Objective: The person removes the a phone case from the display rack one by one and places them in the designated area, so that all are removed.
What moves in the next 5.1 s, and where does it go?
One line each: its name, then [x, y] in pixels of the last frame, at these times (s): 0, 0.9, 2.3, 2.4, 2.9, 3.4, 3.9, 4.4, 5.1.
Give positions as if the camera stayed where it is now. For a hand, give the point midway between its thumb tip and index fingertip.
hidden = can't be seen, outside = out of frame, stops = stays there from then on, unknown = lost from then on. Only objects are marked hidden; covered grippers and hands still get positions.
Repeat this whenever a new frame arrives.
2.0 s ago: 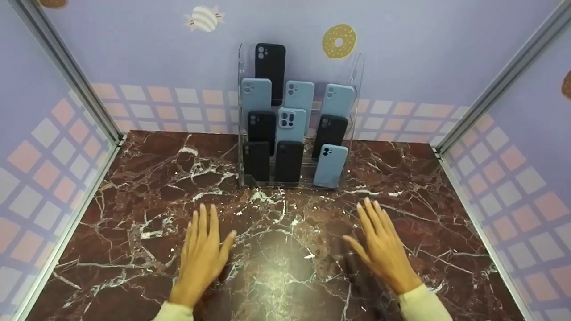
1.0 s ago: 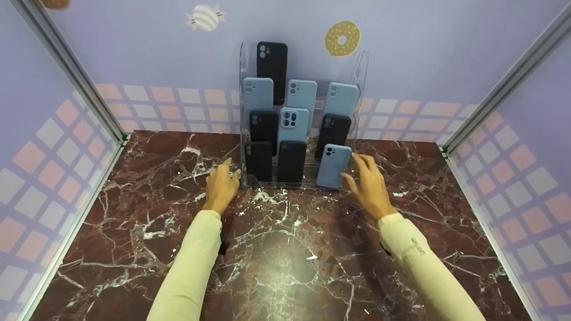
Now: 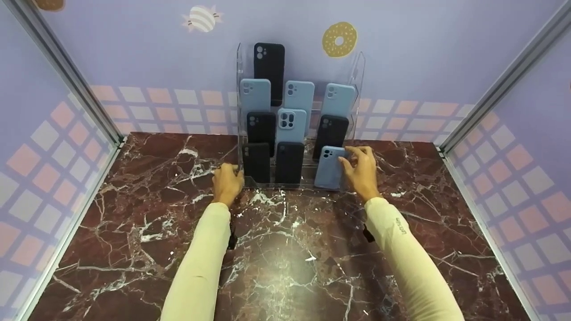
light blue phone case: [330, 168] [333, 159] [272, 227] stops
right hand: [340, 150] [346, 145] [280, 197] [278, 197] [277, 200] [278, 196] [295, 158] [294, 145] [297, 147]

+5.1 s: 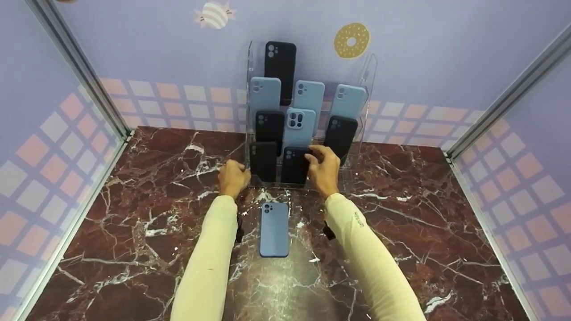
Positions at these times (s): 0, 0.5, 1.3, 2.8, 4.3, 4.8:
black phone case: [295, 165] [301, 157] [315, 177] [305, 229] stops
right hand: [305, 147] [312, 141] [328, 159] [311, 201] [301, 173] [273, 150]

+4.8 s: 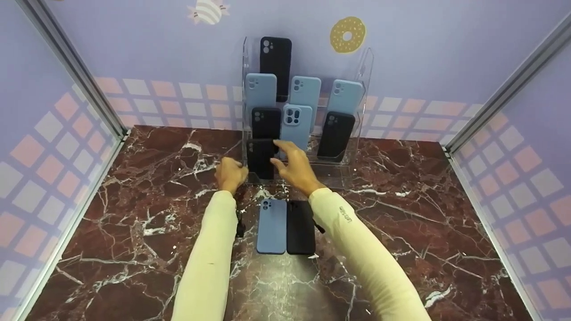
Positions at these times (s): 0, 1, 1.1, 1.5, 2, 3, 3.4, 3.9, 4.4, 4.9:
black phone case: [260, 159] [260, 163] [261, 162] [265, 156] [291, 165] [336, 212] [333, 223] [330, 228] stops
right hand: [270, 147] [269, 146] [269, 146] [277, 139] [304, 144] [346, 183] [342, 193] [335, 199] [335, 199] [343, 168]

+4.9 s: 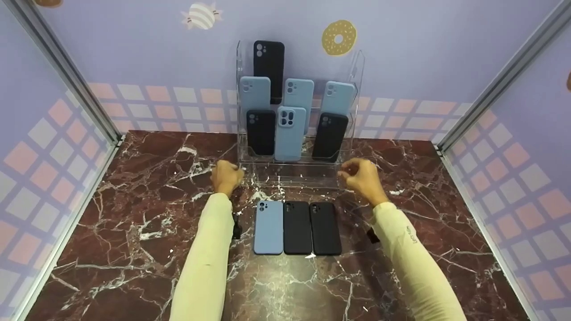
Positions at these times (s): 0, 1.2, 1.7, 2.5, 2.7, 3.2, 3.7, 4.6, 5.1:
black phone case: [330, 136] [329, 136] [329, 139] [328, 142] [334, 155] [353, 184] [356, 208] [353, 226] [352, 228]
right hand: [337, 168] [338, 119] [341, 123] [344, 126] [347, 138] [362, 163] [363, 182] [354, 198] [354, 199]

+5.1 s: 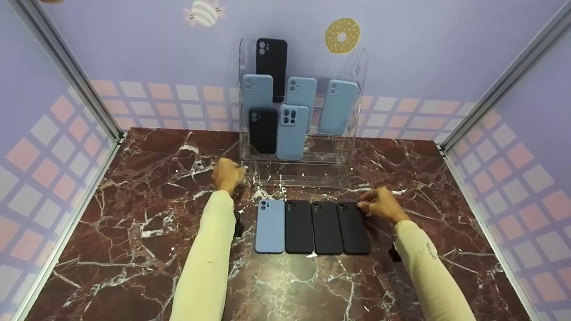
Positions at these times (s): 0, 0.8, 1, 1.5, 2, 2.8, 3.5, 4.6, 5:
light blue phone case with large camera cutout: [292, 132] [292, 132] [292, 132] [292, 132] [291, 133] [303, 130] [345, 165] [390, 219] [386, 225]
right hand: [356, 198] [319, 158] [311, 142] [299, 120] [299, 113] [317, 108] [358, 141] [392, 188] [387, 194]

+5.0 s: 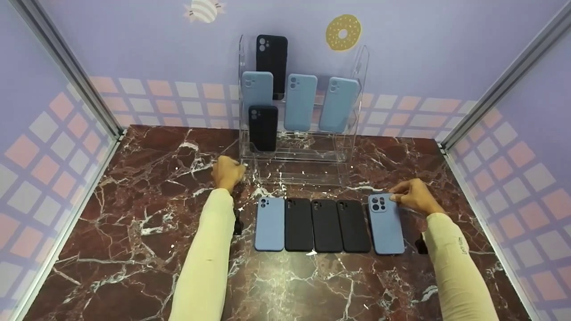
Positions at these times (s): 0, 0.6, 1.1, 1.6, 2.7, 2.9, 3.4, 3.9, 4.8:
black phone case: [262, 128] [262, 128] [262, 128] [262, 128] [262, 128] [262, 128] [262, 131] [264, 136] [316, 154]
right hand: [387, 192] [381, 195] [382, 196] [362, 186] [276, 132] [271, 123] [267, 115] [273, 122] [334, 135]

